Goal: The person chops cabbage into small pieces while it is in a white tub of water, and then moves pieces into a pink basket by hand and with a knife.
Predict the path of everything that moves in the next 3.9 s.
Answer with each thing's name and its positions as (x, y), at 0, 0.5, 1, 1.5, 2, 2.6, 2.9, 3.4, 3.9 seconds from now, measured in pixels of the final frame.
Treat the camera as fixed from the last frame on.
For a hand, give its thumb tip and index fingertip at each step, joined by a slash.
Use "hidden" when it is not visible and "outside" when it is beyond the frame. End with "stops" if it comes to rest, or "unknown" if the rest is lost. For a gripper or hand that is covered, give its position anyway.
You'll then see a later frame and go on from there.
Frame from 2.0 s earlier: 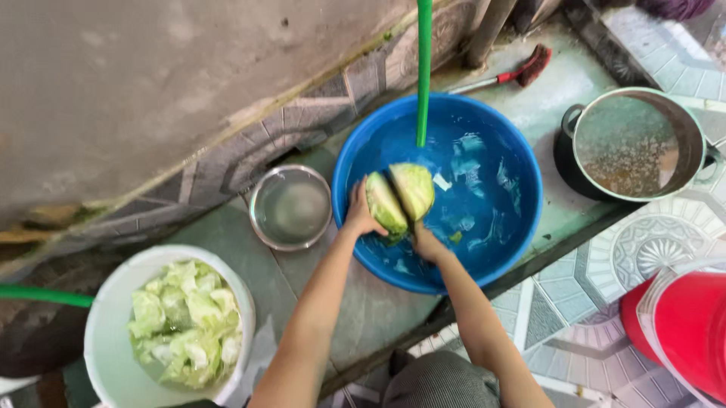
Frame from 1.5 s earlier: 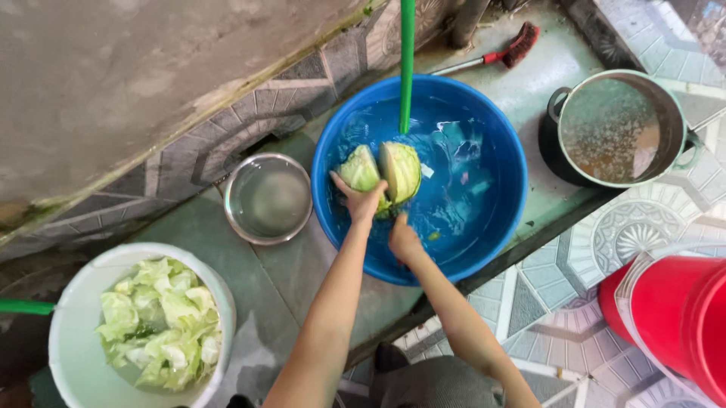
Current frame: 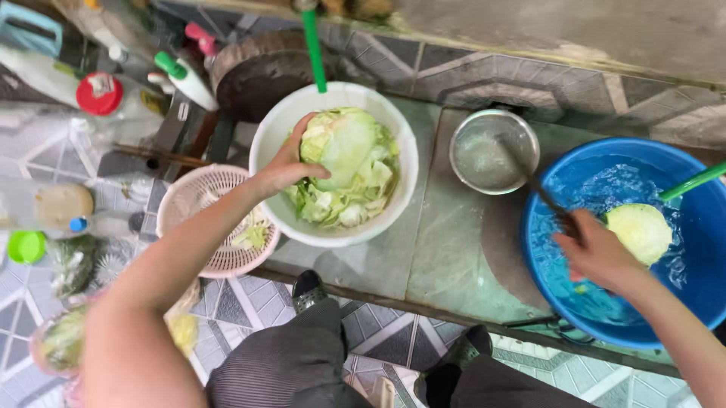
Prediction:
long dark kitchen knife: (542, 195) (383, 192) (378, 189) (374, 188) (364, 179) (375, 184) (388, 176) (368, 198) (366, 184)
green cabbage half: (338, 144) (355, 180) (355, 163) (350, 157) (336, 156) (300, 126) (329, 153) (348, 175) (355, 176)
pale cabbage wedge: hidden hidden hidden hidden (360, 151) (363, 136) stops
left hand: (325, 176)/(317, 113) (357, 210)/(342, 159) (357, 196)/(341, 148) (352, 187)/(341, 154) (347, 186)/(333, 161) (321, 159)/(295, 126) (348, 181)/(319, 137) (366, 199)/(338, 155) (364, 204)/(348, 165)
right hand: (555, 236)/(563, 228) (392, 228)/(398, 224) (385, 221)/(397, 214) (385, 228)/(396, 222) (373, 213)/(384, 199) (375, 202)/(384, 204) (388, 215)/(399, 206) (383, 239)/(391, 224) (375, 212)/(381, 199)

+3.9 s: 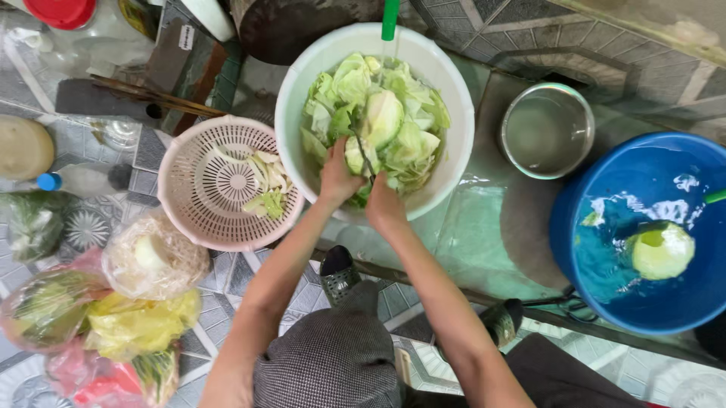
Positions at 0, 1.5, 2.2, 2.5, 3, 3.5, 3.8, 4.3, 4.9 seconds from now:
long dark kitchen knife: (366, 162) (374, 193) (400, 150) (412, 178) (401, 169) (369, 149) (358, 146) (401, 138) (399, 134)
green cabbage half: (360, 158) (348, 173) (348, 173) (348, 173) (350, 178) (355, 170) (354, 169) (358, 147) (361, 139)
small white cabbage core piece: hidden (341, 141) (362, 157) (245, 154) (266, 176) stops
left hand: (363, 183)/(344, 139) (332, 145)/(333, 132) (356, 158)/(359, 150) (255, 150)/(239, 134) (349, 196)/(336, 163) (357, 197)/(354, 150) (358, 194)/(354, 151) (363, 179)/(346, 132) (350, 168)/(358, 130)
right hand: (377, 194)/(382, 179) (405, 228)/(402, 213) (404, 186)/(416, 175) (403, 202)/(411, 203) (391, 197)/(401, 195) (369, 178)/(373, 166) (371, 177)/(375, 164) (383, 153)/(387, 158) (385, 156)/(387, 144)

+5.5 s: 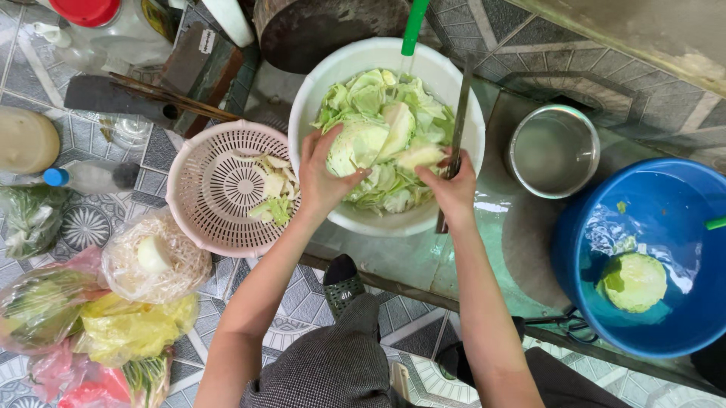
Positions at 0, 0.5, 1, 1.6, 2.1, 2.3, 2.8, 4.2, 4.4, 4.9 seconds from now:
long dark kitchen knife: (456, 143) (393, 132) (462, 152) (384, 176) (408, 174) (395, 179) (403, 193) (406, 187) (425, 185) (383, 158)
green cabbage half: (355, 148) (358, 162) (349, 148) (323, 147) (323, 147) (323, 147) (323, 147) (323, 147) (344, 148) (358, 161)
yellow cabbage heart piece: (421, 158) (417, 132) stops
left hand: (367, 175)/(342, 127) (371, 189)/(356, 138) (360, 175)/(354, 121) (353, 143)/(347, 141) (363, 151)/(362, 137) (363, 149)/(358, 140) (340, 135)/(337, 127) (340, 160)/(337, 144) (331, 135)/(326, 120) (357, 193)/(341, 157)
right hand: (419, 173)/(434, 159) (379, 170)/(385, 158) (440, 167)/(443, 160) (399, 213)/(398, 190) (418, 195)/(413, 179) (404, 206)/(399, 185) (408, 212)/(405, 192) (399, 199)/(398, 190) (410, 203)/(422, 180) (364, 177)/(371, 174)

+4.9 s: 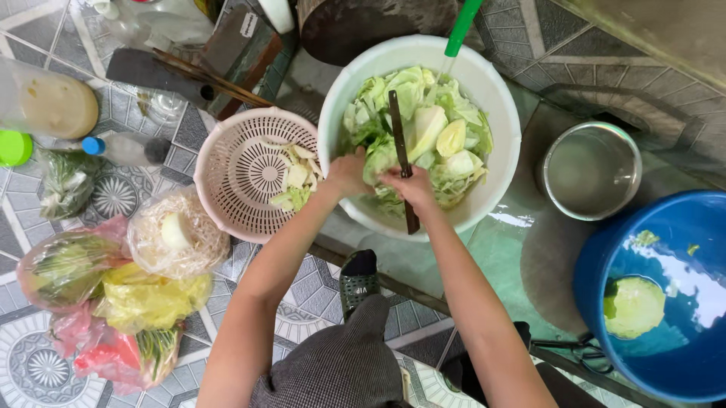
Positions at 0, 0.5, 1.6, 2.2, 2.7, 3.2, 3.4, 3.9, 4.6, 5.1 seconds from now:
long dark kitchen knife: (403, 161) (404, 155) (439, 154) (431, 181) (454, 157) (476, 179) (454, 155) (432, 183) (256, 179) (270, 169)
green cabbage half: (379, 162) (376, 170) (360, 139) stops
white cabbage chunk: hidden hidden (384, 148) (408, 175) (420, 173) (395, 153) (410, 159) (372, 153) (267, 199) (228, 185)
left hand: (372, 193)/(360, 155) (372, 196)/(360, 165) (376, 154)/(376, 128) (405, 171)/(402, 156) (416, 193)/(420, 162) (382, 152)/(382, 142) (399, 160)/(393, 149) (372, 154)/(362, 137) (273, 194)/(263, 185) (229, 194)/(215, 168)
right hand: (382, 178)/(388, 175) (381, 180)/(391, 172) (424, 177)/(429, 166) (421, 196)/(424, 188) (425, 181)/(431, 183) (451, 179)/(463, 172) (424, 174)/(432, 172) (426, 198)/(434, 174) (301, 208)/(286, 173) (276, 166)/(277, 172)

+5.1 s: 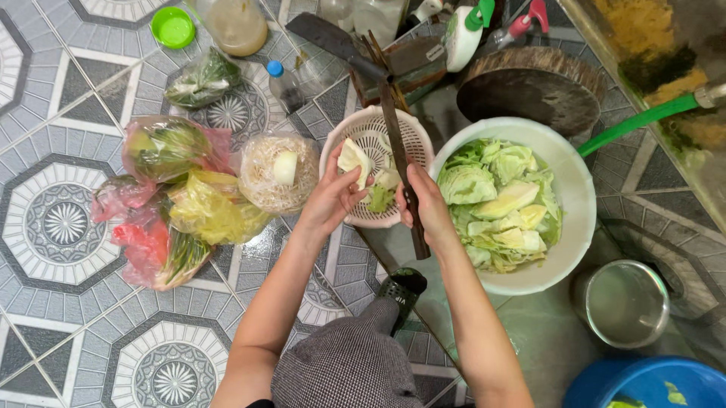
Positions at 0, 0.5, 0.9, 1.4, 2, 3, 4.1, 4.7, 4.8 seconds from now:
long dark kitchen knife: (402, 168) (388, 202) (384, 207) (381, 182) (388, 189) (426, 239) (570, 262) (561, 254) (557, 253)
white cabbage chunk: (354, 162) (368, 168) (376, 172) (368, 187) (362, 189) (443, 169) hidden hidden hidden
yellow cabbage heart piece: (531, 215) (531, 215) (531, 215) (531, 215) (531, 215) (531, 215) (532, 241) (523, 241) (523, 239)
left hand: (355, 170)/(349, 143) (368, 170)/(374, 177) (370, 183)/(385, 188) (379, 189)/(374, 194) (363, 187)/(370, 186) (437, 177)/(443, 141) (524, 243)/(535, 223) (521, 262)/(539, 223) (515, 261)/(529, 222)
right hand: (414, 168)/(400, 173) (401, 238)/(407, 205) (397, 242)/(405, 208) (396, 222)/(408, 184) (400, 197)/(388, 174) (428, 220)/(415, 224) (557, 260)/(545, 255) (523, 259)/(535, 248) (525, 258)/(535, 248)

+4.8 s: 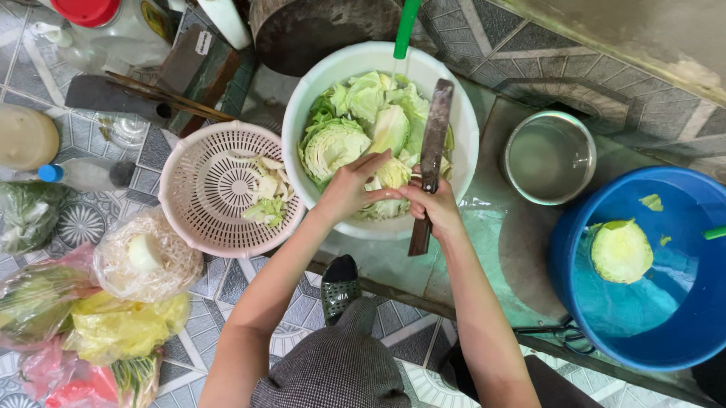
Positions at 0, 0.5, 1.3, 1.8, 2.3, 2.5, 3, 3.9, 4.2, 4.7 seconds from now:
long dark kitchen knife: (431, 165) (436, 164) (470, 189) (450, 194) (395, 153) (390, 153) (383, 176) (385, 190) (414, 192) (407, 160)
green cabbage half: (336, 147) (336, 147) (336, 147) (351, 146) (349, 149) (357, 150) (353, 153) (337, 150) (348, 150) (379, 178)
left hand: (396, 198)/(389, 153) (385, 199)/(392, 160) (395, 147)/(381, 98) (347, 132)/(332, 107) (348, 186)/(327, 133) (349, 178)/(335, 140) (337, 162)/(339, 137) (324, 146)/(305, 125) (344, 150)/(333, 126) (380, 189)/(360, 157)
right hand: (405, 189)/(413, 172) (411, 192)/(418, 174) (452, 199)/(451, 198) (436, 207)/(435, 201) (377, 178)/(381, 166) (374, 183)/(378, 169) (399, 210)/(405, 190) (390, 215)/(398, 206) (407, 208)/(412, 211) (389, 189)/(397, 181)

